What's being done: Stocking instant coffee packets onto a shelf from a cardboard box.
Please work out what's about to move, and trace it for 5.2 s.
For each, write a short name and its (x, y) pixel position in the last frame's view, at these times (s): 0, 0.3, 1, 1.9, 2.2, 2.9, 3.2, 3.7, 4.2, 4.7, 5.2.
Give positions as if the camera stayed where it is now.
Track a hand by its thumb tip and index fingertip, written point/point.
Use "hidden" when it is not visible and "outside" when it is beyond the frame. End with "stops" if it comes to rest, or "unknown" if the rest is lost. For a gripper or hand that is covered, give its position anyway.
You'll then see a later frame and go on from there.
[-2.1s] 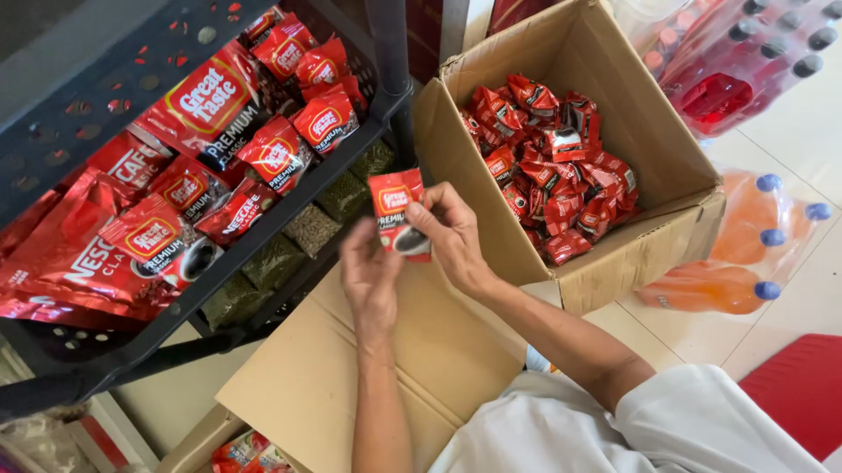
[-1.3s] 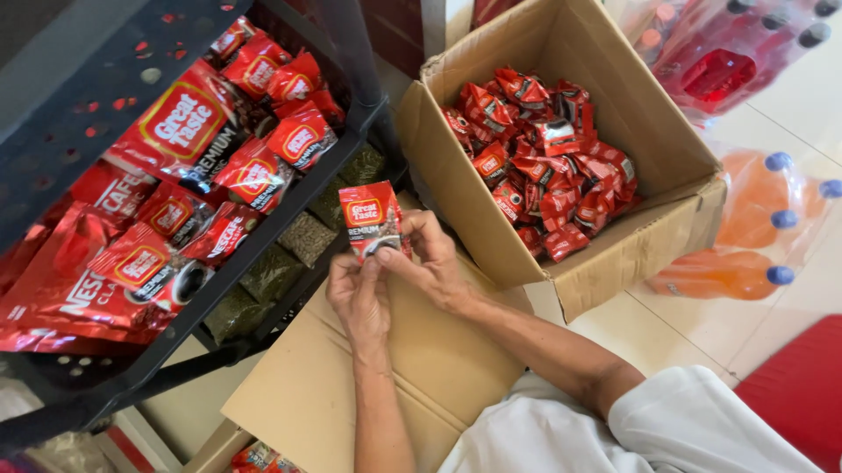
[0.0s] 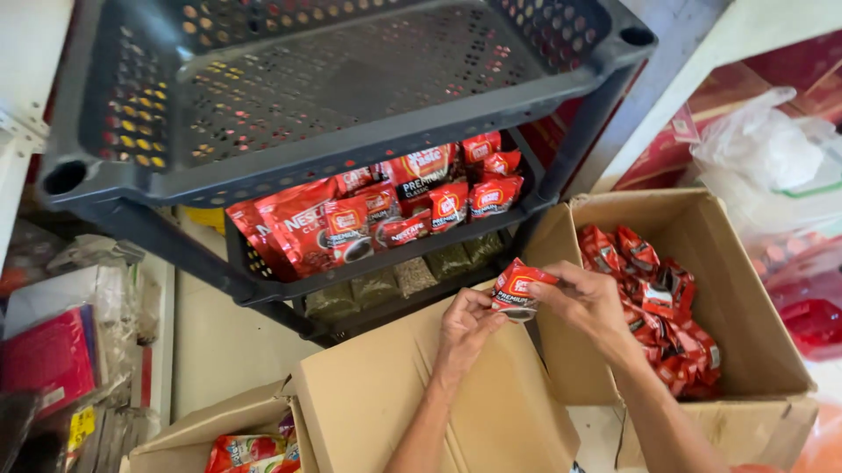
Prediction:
red Great Taste coffee packet: (521, 289) (550, 233) outside outside outside outside outside outside outside outside outside
left hand: (503, 316)/(490, 305) (499, 311)/(489, 293) (504, 243)/(502, 226) outside (439, 0)/outside (423, 50)/outside (422, 44)/outside (440, 56)/outside (449, 59)/outside (451, 59)/outside (450, 63)/outside
right hand: (532, 288)/(530, 279) (588, 229)/(585, 210) outside outside outside outside outside outside outside (499, 9)/outside (491, 15)/outside

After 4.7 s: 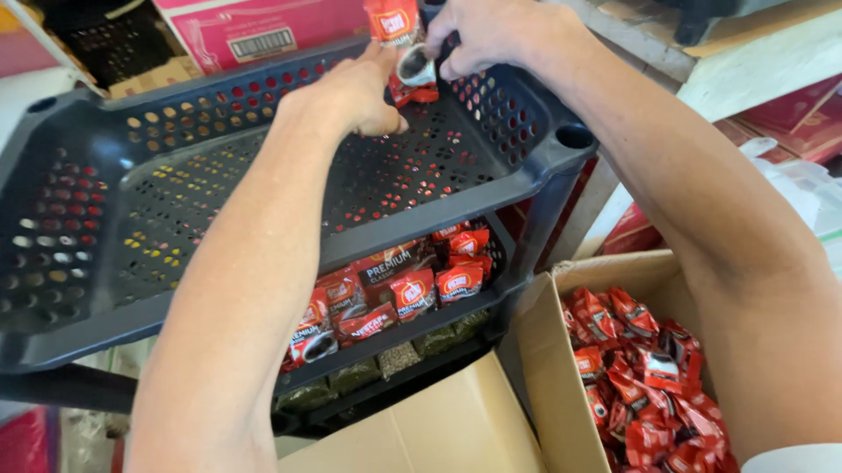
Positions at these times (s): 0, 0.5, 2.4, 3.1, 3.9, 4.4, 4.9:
red Great Taste coffee packet: (404, 50) (404, 61) (420, 83) stops
red Great Taste coffee packet: hidden hidden hidden (647, 354) (639, 330) (605, 335) (602, 350)
left hand: (400, 130)/(393, 42) (398, 134)/(389, 40) (618, 295)/(651, 251) (617, 379)/(613, 333) (617, 355)/(602, 322) (588, 342)/(579, 334) (587, 348)/(584, 339)
right hand: (448, 78)/(432, 57) (443, 82)/(432, 51) (743, 248)/(730, 237) (633, 359)/(662, 349) (637, 368)/(688, 343) (633, 373)/(649, 363) (671, 374)/(667, 361)

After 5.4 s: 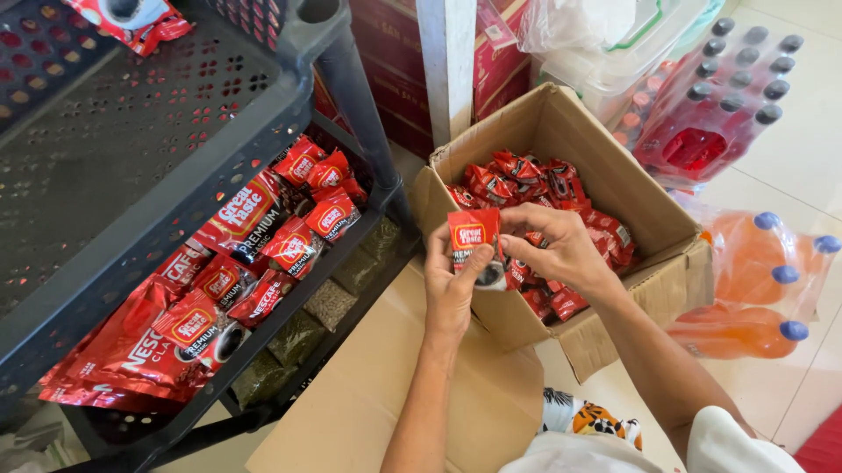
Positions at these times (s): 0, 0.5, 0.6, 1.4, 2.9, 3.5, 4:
red Great Taste coffee packet: (476, 247) (478, 261) (480, 263) (442, 253) (432, 255) (449, 239) (447, 246)
left hand: (483, 246)/(468, 224) (497, 256)/(468, 218) (504, 262)/(474, 221) (421, 234)/(434, 229) (424, 240)/(427, 241) (465, 261)/(408, 237) (460, 261)/(423, 242)
right hand: (503, 243)/(496, 221) (500, 239)/(494, 229) (502, 239)/(500, 230) (469, 291)/(473, 256) (456, 279)/(466, 261) (482, 252)/(479, 245) (483, 243)/(475, 222)

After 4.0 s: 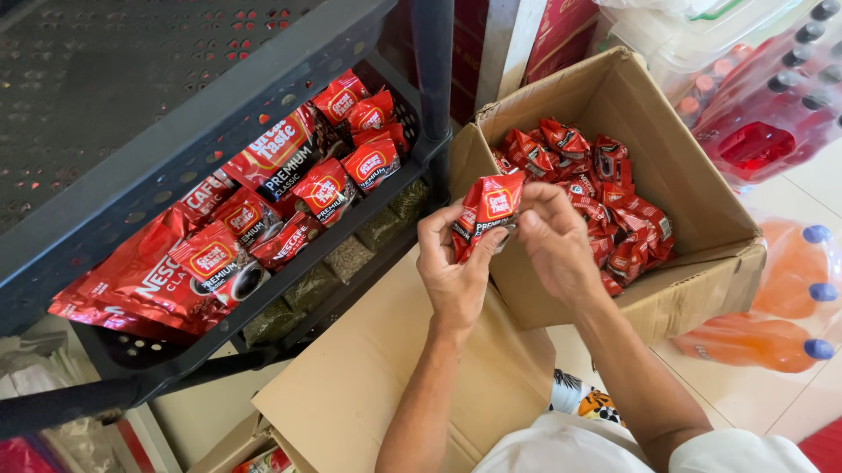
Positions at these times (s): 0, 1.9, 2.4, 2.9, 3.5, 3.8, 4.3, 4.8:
red Great Taste coffee packet: (488, 215) (152, 33) outside outside outside outside outside outside
left hand: (500, 233)/(464, 208) (315, 126)/(275, 82) outside outside (144, 47)/outside (182, 47)/outside (181, 42)/outside (181, 40)/outside
right hand: (528, 218)/(522, 195) outside outside outside outside unknown

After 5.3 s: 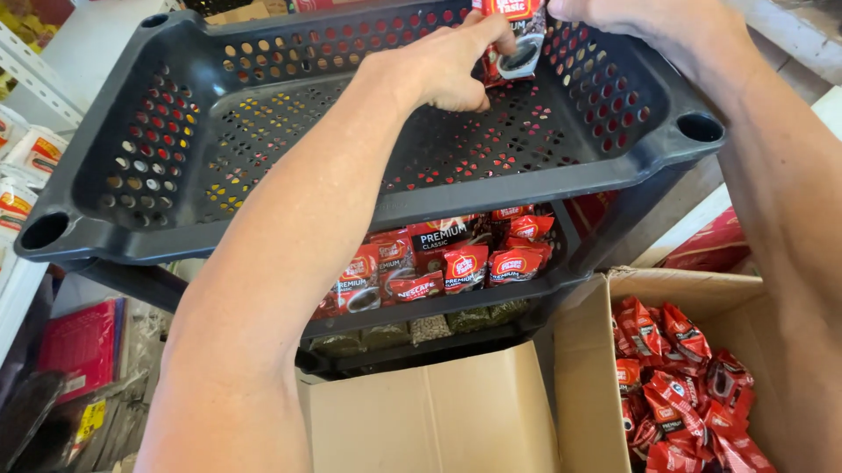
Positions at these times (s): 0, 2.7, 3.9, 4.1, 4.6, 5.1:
red Great Taste coffee packet: (514, 35) (525, 93) stops
red Great Taste coffee packet: hidden hidden (675, 410) (678, 404) (698, 391) (704, 390)
left hand: (480, 110)/(506, 47) (711, 221)/(793, 190) (679, 411)/(663, 363) (675, 402)/(656, 355) (689, 406)/(676, 360) (704, 421)/(687, 362)
right hand: (578, 11)/(570, 3) outside (679, 429)/(678, 402) (690, 423)/(688, 414) (727, 390)/(720, 387) (729, 398)/(724, 393)

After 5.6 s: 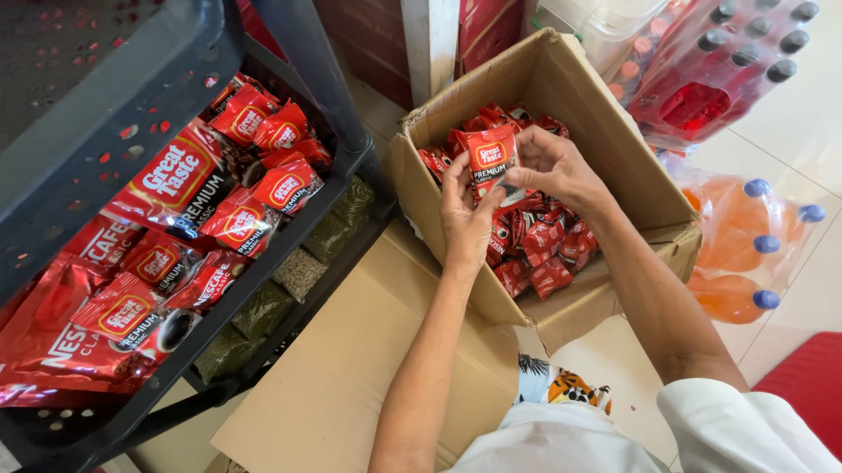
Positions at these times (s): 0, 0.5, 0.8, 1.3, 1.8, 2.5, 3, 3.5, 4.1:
red Great Taste coffee packet: (495, 166) (502, 170) (514, 174) (520, 173) (493, 186) (259, 129) outside outside outside
left hand: (503, 191)/(472, 152) (506, 193)/(481, 156) (536, 208)/(498, 151) (523, 217)/(500, 152) (498, 228)/(467, 167) (178, 309)/outside outside outside outside
right hand: (510, 169)/(507, 155) (520, 157)/(517, 156) (529, 152)/(527, 150) (538, 149)/(539, 149) (535, 140)/(528, 135) outside unknown

